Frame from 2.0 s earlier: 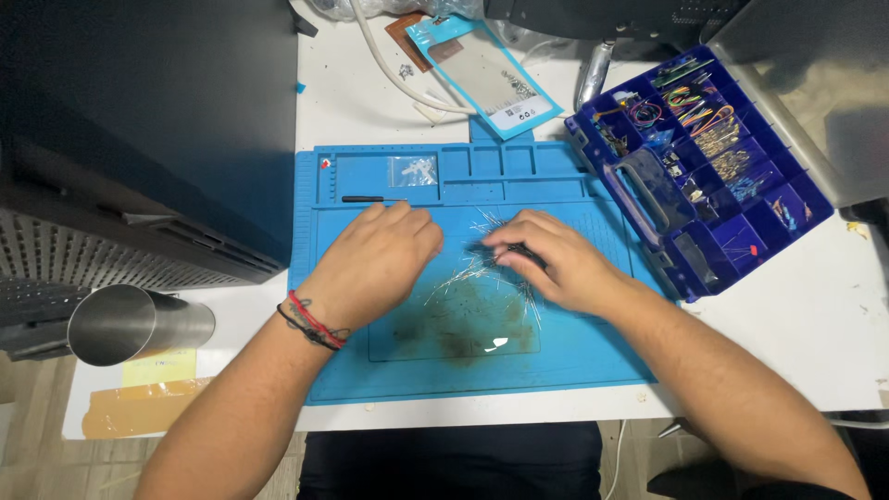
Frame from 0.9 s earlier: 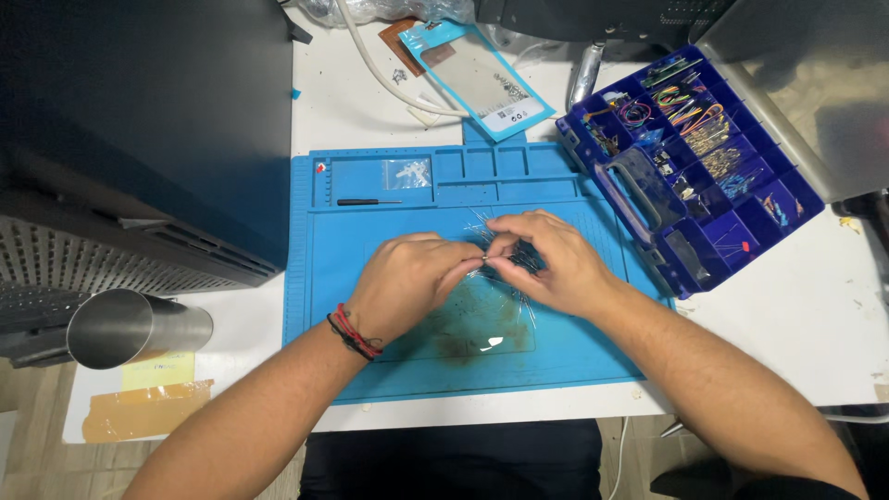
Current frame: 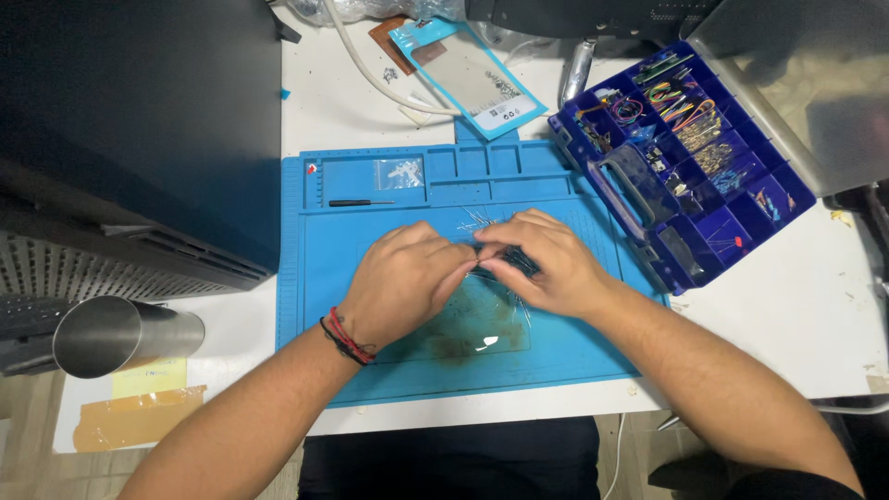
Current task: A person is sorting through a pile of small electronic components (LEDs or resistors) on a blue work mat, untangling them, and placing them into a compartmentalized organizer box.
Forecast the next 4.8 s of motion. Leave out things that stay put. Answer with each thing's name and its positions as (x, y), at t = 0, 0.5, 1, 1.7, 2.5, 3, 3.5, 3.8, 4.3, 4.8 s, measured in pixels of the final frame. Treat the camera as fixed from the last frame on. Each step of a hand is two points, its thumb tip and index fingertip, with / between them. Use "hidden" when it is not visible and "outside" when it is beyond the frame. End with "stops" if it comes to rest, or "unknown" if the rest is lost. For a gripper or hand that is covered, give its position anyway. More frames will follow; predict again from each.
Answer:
small resistor with wire leads: (478, 257) (580, 173) (716, 123) hidden hidden hidden hidden hidden hidden hidden
left hand: (470, 266)/(472, 260) (469, 261)/(469, 242) (476, 269)/(471, 252) (448, 268)/(424, 267) (448, 269)/(435, 272) (541, 389)/(490, 412) (586, 470)/(543, 479) (514, 318)/(509, 313) (480, 256)/(481, 247) (480, 257)/(473, 258)
right hand: (483, 257)/(475, 237) (595, 171)/(580, 149) (730, 125)/(724, 90) (672, 145)/(656, 113) (484, 259)/(491, 255) (480, 261)/(480, 259) (487, 254)/(479, 252) (482, 254)/(481, 255) (490, 255)/(488, 251) (490, 254)/(491, 249)

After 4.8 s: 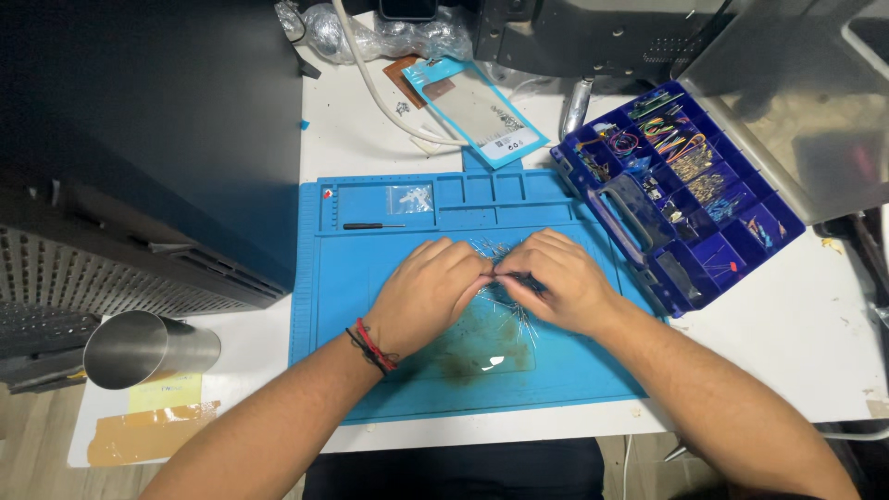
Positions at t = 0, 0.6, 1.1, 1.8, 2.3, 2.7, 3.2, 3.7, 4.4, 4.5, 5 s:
left hand: (488, 278)/(481, 279) (488, 277)/(477, 282) (486, 281)/(477, 284) (491, 281)/(478, 286) (485, 279)/(477, 286) (485, 279)/(479, 286) (487, 279)/(479, 282) (492, 282)/(479, 286) (485, 278)/(479, 281) (483, 275)/(479, 278) (490, 277)/(495, 265)
right hand: (497, 275)/(498, 271) (497, 279)/(493, 276) (496, 281)/(497, 276) (497, 279)/(494, 269) (498, 280)/(497, 278) (497, 282)/(497, 280) (497, 279)/(497, 277) (498, 280)/(498, 281) (509, 269)/(507, 270) (513, 268)/(511, 266) (489, 287)/(496, 244)

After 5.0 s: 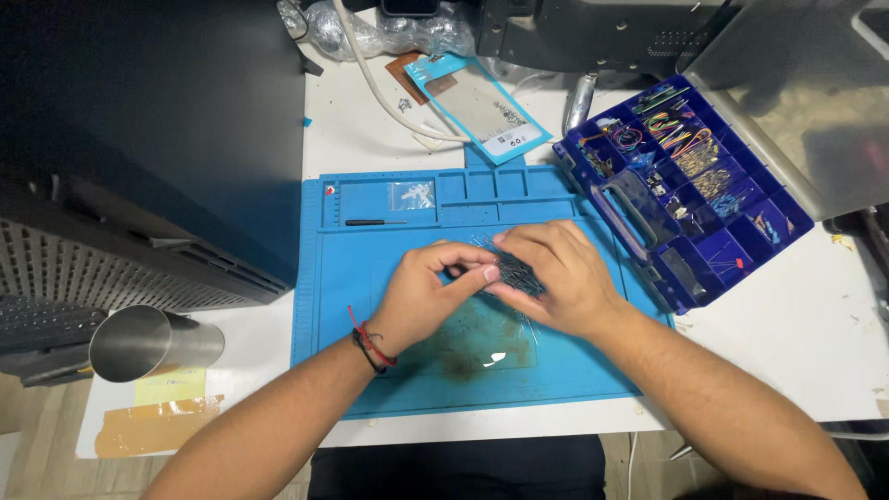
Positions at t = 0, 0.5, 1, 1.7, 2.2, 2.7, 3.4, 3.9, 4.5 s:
left hand: (491, 273)/(496, 262) (493, 268)/(503, 259) (484, 257)/(491, 252) (484, 259)/(489, 252) (476, 254)/(485, 246) (482, 286)/(478, 271) (474, 274)/(466, 280) (483, 273)/(480, 269) (487, 271)/(490, 264)
right hand: (490, 283)/(497, 240) (491, 283)/(498, 232) (664, 155)/(729, 104) (690, 167)/(729, 141) (699, 159)/(703, 158) (663, 159)/(671, 150) (492, 282)/(493, 272) (496, 268)/(497, 264) (502, 265)/(503, 262)

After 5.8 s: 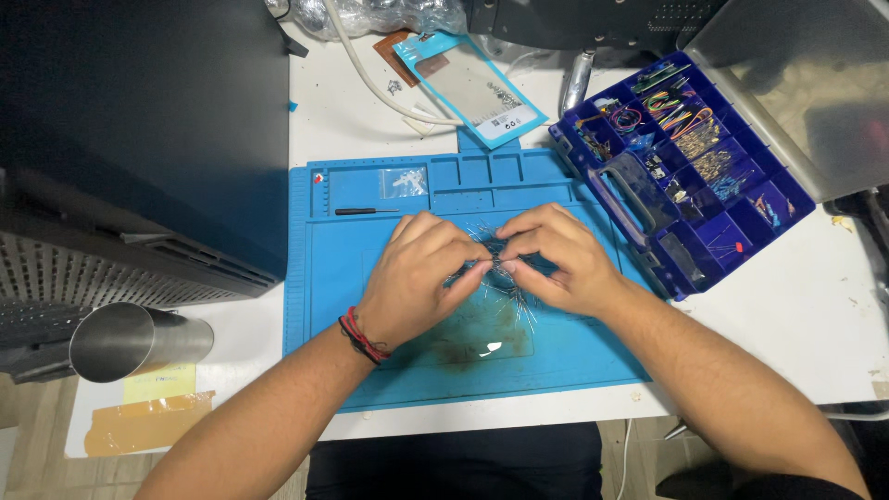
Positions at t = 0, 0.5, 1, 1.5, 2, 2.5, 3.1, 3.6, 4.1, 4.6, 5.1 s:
small resistor with wire leads: (496, 261) (502, 263) (504, 265) (752, 100) hidden hidden hidden hidden hidden hidden hidden
small blue resistor with wire leads: hidden hidden hidden hidden hidden hidden hidden hidden (469, 233) (477, 235) (485, 252)
left hand: (487, 264)/(487, 257) (488, 271)/(496, 268) (490, 271)/(495, 268) (499, 276)/(493, 257) (496, 276)/(478, 204) (309, 215)/(343, 129) (381, 238)/(351, 142) (446, 230)/(425, 170) (464, 240)/(461, 233) (471, 239)/(472, 235) (480, 251)/(481, 249)
right hand: (503, 260)/(504, 258) (504, 264)/(508, 265) (505, 263)/(507, 265) (786, 94)/(764, 105) (725, 113)/(797, 48) (529, 231)/(611, 126) (486, 241)/(481, 232) (479, 228)/(485, 231) (478, 235)/(475, 228) (484, 237)/(486, 230) (485, 251)/(491, 248)

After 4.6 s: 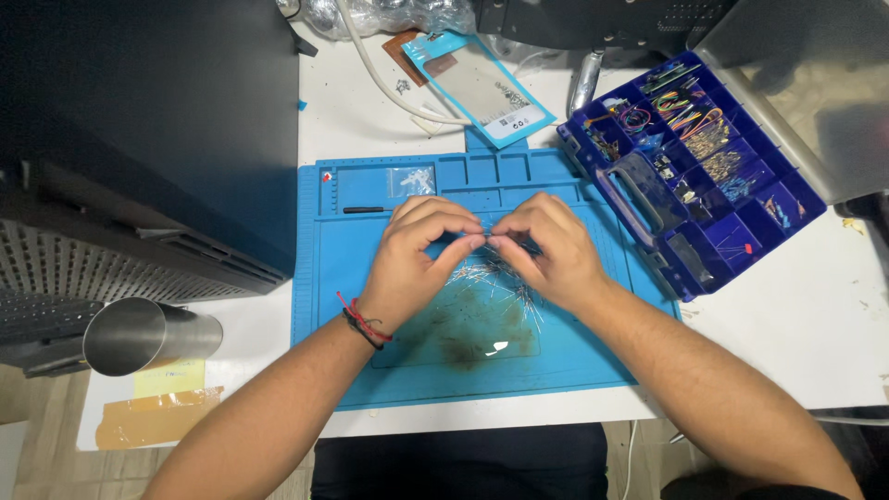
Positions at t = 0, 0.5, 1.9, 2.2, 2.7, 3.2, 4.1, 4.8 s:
small blue resistor with wire leads: (486, 235) (493, 252) (494, 251) (495, 251) (500, 250) (714, 118) (748, 176) hidden
left hand: (480, 238)/(481, 234) (489, 250)/(490, 248) (492, 255)/(491, 247) (488, 251)/(491, 248) (488, 256)/(490, 251) (482, 242)/(479, 238) (488, 244)/(486, 243) (482, 276)/(484, 266)
right hand: (493, 237)/(495, 229) (494, 250)/(500, 247) (500, 250)/(504, 248) (497, 254)/(504, 251) (512, 247)/(511, 245) (746, 109)/(729, 121) (763, 165)/(769, 166) (720, 128)/(734, 141)

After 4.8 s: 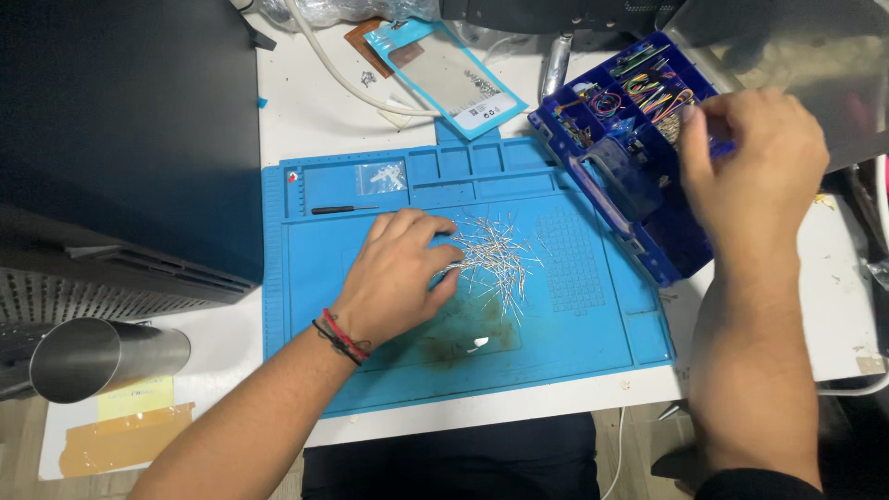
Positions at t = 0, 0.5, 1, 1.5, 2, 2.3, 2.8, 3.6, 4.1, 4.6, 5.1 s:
small resistor with wire leads: hidden hidden hidden hidden hidden (453, 246) (467, 245) (470, 254) stops
left hand: (457, 272)/(459, 261) (438, 270)/(442, 261) (436, 274)/(441, 271) (428, 265)/(434, 261) (439, 271)/(439, 267) (442, 253)/(438, 256) (455, 248)/(459, 245) (464, 258)/(463, 256) (471, 266)/(468, 248) (468, 263)/(474, 256) (464, 256)/(468, 253)
right hand: (689, 109)/(704, 122) (469, 270)/(478, 267) (468, 265)/(475, 261) (454, 260)/(461, 259) (458, 263)/(466, 259) (459, 253)/(464, 248) (466, 249)/(472, 245) (471, 260)/(475, 251) (475, 261)/(478, 255) (474, 259)/(481, 258) (479, 255)/(485, 251)

